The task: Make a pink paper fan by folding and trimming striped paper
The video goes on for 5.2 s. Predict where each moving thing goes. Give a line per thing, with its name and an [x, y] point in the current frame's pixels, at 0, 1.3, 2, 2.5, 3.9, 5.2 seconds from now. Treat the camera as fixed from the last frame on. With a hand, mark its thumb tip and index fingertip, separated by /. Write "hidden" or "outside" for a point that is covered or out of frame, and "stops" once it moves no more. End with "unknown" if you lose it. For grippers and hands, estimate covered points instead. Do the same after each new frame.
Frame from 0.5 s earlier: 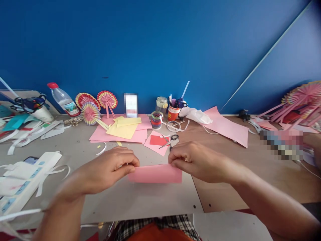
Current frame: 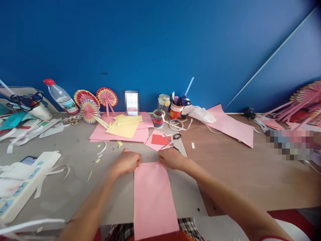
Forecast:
pink paper sheet with red and yellow striped edges: [154, 198] [154, 197] [151, 194] [147, 194] [152, 194] [150, 194]
left hand: [137, 164]/[137, 167] [138, 162]/[137, 168] [136, 161]/[136, 166] [143, 160]/[143, 167] [146, 161]/[143, 169] [139, 159]/[140, 166]
right hand: [163, 160]/[162, 162] [153, 162]/[152, 166] [159, 161]/[162, 162] [155, 162]/[155, 162] [153, 161]/[154, 164] [154, 158]/[154, 163]

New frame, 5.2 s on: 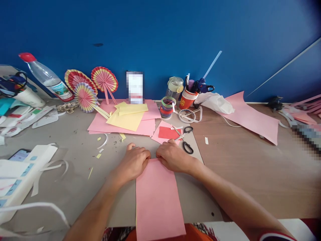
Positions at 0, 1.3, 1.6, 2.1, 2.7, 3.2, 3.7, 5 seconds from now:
left hand: [145, 156]/[146, 164] [144, 162]/[149, 166] [145, 162]/[149, 168] [142, 174]/[150, 164] [138, 178]/[147, 167] [132, 175]/[145, 167] [133, 170]/[142, 167] [148, 161]/[149, 166]
right hand: [162, 155]/[162, 160] [163, 157]/[163, 162] [164, 159]/[164, 164] [167, 169]/[162, 169] [174, 171]/[167, 172] [177, 171]/[168, 173] [177, 164]/[166, 166] [165, 156]/[162, 156]

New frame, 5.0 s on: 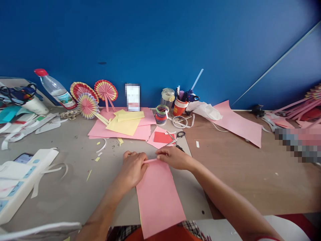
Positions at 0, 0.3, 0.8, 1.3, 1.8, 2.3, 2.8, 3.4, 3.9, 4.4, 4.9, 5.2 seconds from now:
pink paper sheet with red and yellow striped edges: [158, 195] [156, 190] [150, 133] [150, 150] stops
left hand: [144, 163]/[145, 167] [145, 156]/[146, 161] [134, 134]/[139, 134] [141, 171]/[147, 172] [144, 172]/[147, 177] [145, 174]/[148, 179] [147, 173]/[148, 178] [146, 172]/[148, 180] [144, 174]/[148, 179] [139, 174]/[143, 179] [133, 175]/[140, 178] [135, 172]/[138, 177]
right hand: [159, 157]/[157, 158] [161, 154]/[160, 159] [169, 127]/[164, 131] [164, 168]/[163, 172] [162, 169]/[162, 174] [161, 173]/[161, 174] [156, 171]/[157, 175] [153, 173]/[155, 176] [161, 172]/[163, 177] [163, 170]/[164, 174] [169, 170]/[167, 172] [170, 168]/[165, 169]

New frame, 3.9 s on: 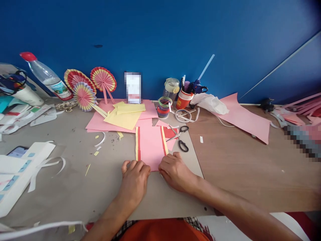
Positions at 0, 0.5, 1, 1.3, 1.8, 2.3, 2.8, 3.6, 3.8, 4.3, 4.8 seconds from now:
left hand: [145, 170]/[149, 175] [140, 169]/[144, 175] [133, 171]/[141, 173] [135, 168]/[139, 172] [133, 167]/[138, 173] [127, 170]/[137, 171] [126, 170]/[137, 169] [127, 168]/[136, 168] [128, 168]/[136, 168] [127, 168]/[137, 168] [130, 166]/[136, 167]
right hand: [163, 168]/[164, 173] [164, 166]/[166, 170] [171, 165]/[168, 168] [172, 163]/[167, 165] [173, 162]/[166, 162] [172, 160]/[165, 160] [171, 159]/[165, 161] [170, 162]/[168, 166] [172, 162]/[167, 165] [167, 160]/[170, 164] [170, 161]/[170, 164]

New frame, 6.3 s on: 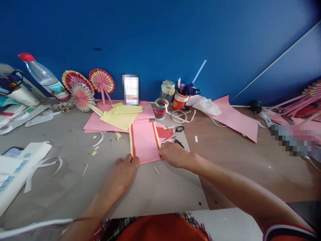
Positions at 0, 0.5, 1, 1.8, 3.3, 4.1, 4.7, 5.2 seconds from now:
pink paper sheet with red and yellow striped edges: [145, 143] [148, 144] [149, 145] [149, 145] [151, 144] [167, 219] [159, 188] [164, 185]
left hand: [131, 166]/[134, 166] [128, 167]/[135, 168] [133, 164]/[135, 169] [127, 165]/[134, 165] [143, 158]/[147, 161] [154, 183]/[147, 181] [142, 156]/[143, 158] [147, 154]/[148, 159]
right hand: [166, 157]/[165, 158] [171, 163]/[166, 164] [171, 168]/[169, 171] [171, 171]/[165, 168] [167, 157]/[167, 153] [181, 176]/[182, 178] [171, 155]/[168, 158] [156, 155]/[159, 157]

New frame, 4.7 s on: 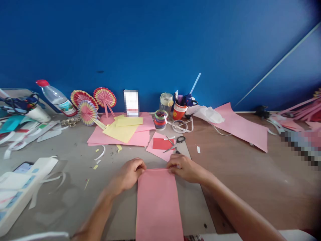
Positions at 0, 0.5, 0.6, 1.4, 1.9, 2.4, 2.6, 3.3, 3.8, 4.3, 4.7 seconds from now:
pink paper sheet with red and yellow striped edges: [159, 206] [164, 203] [163, 202] [161, 197] [158, 192] [160, 196] [161, 198] [161, 198] [163, 199] stops
left hand: [141, 170]/[143, 173] [146, 169]/[148, 173] [146, 169]/[148, 173] [155, 165]/[154, 168] [151, 165]/[150, 169] [150, 167]/[151, 170] [148, 166]/[151, 170] [148, 164]/[149, 170] [143, 164]/[145, 171] [141, 164]/[145, 171] [141, 165]/[145, 171]
right hand: [171, 169]/[168, 172] [156, 169]/[159, 171] [158, 169]/[160, 172] [162, 166]/[161, 168] [165, 167]/[167, 168] [165, 167]/[167, 169] [164, 166]/[166, 169] [163, 164]/[164, 168] [165, 163]/[164, 167] [169, 165]/[168, 167] [169, 164]/[169, 168]

